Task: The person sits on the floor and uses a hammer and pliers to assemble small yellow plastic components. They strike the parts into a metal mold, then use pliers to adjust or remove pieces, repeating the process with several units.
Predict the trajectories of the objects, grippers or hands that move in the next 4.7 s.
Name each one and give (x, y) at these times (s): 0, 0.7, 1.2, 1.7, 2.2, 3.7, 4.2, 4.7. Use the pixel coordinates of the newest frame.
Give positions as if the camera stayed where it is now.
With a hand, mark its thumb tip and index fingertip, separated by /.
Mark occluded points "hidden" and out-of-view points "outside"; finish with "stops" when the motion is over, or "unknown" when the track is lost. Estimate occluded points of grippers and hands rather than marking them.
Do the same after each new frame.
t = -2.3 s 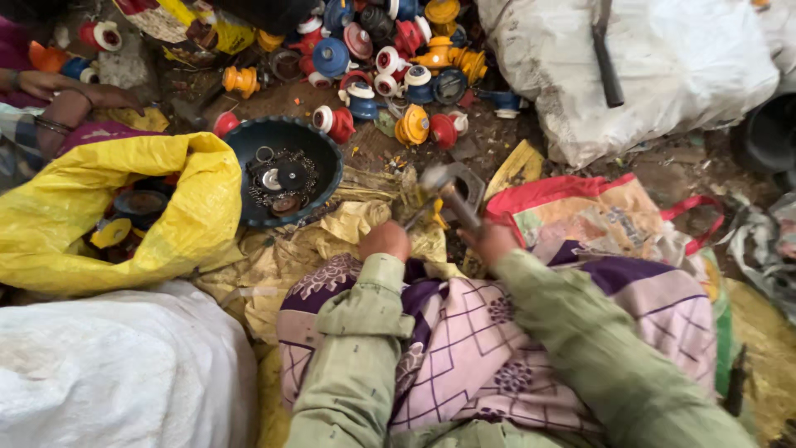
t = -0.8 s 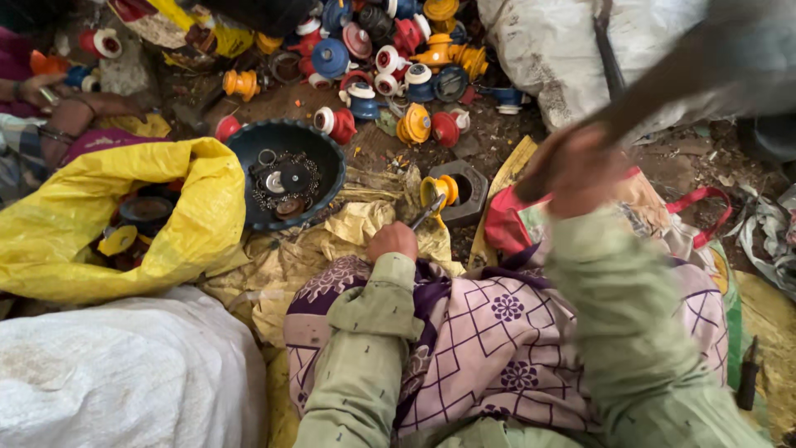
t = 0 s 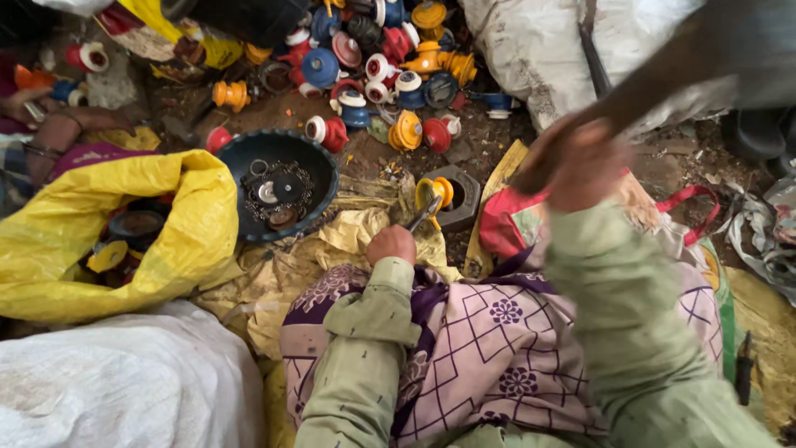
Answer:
hammer with wooden handle: (659, 77) (528, 198) (537, 216) stops
metal pliers: (420, 218) (409, 223) (395, 241) (395, 241) (408, 228) (419, 221) (411, 222) (411, 222)
left hand: (398, 233)/(400, 241) (398, 245)/(385, 236) (412, 261)/(413, 261) (428, 285)/(428, 288) (415, 256)/(411, 252) (407, 249)/(398, 247) (426, 261)/(425, 255) (417, 265)/(415, 265)
right hand: (534, 144)/(522, 146) (515, 227)/(538, 224) (443, 331)/(443, 328) (436, 322)/(440, 321) (437, 293)/(433, 266) (452, 317)/(446, 314) (439, 317)/(440, 313) (447, 318)/(445, 316)

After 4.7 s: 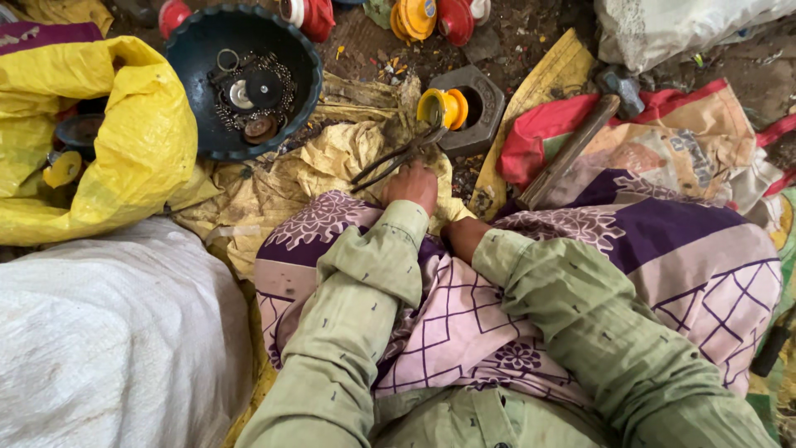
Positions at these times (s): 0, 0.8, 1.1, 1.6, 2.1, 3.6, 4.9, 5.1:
small yellow plastic fragments: hidden hidden (439, 187) (441, 173) (418, 148) (378, 156) (417, 169) (409, 161)
left hand: (423, 185)/(421, 183) (446, 208)/(442, 194) (446, 180)/(447, 173) (454, 188)/(448, 163) (432, 148)/(429, 150) (376, 126)/(387, 124) (418, 123)/(436, 150) (412, 125)/(425, 146)
right hand: (452, 245)/(450, 242) (478, 179)/(478, 166) (476, 178)/(477, 149) (472, 160)/(466, 166) (437, 200)/(439, 198) (490, 176)/(488, 164) (483, 159)/(481, 148) (468, 183)/(469, 172)

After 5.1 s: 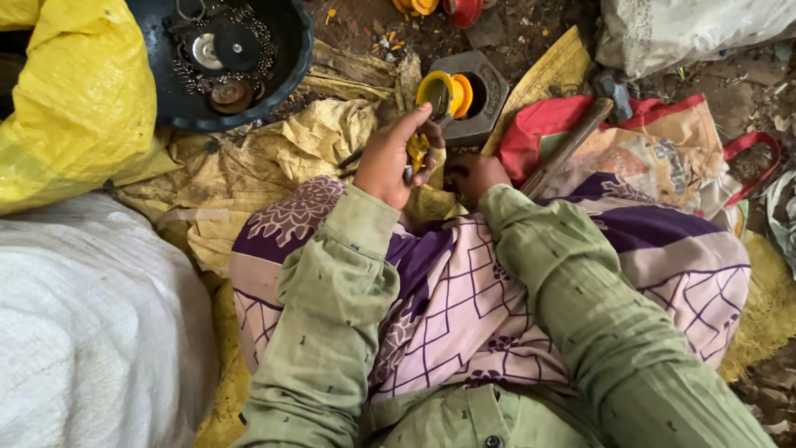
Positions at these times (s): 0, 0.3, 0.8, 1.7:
right hand: (451, 176)/(452, 165) (446, 176)/(449, 160) (465, 156)/(478, 155) (451, 192)/(448, 173)

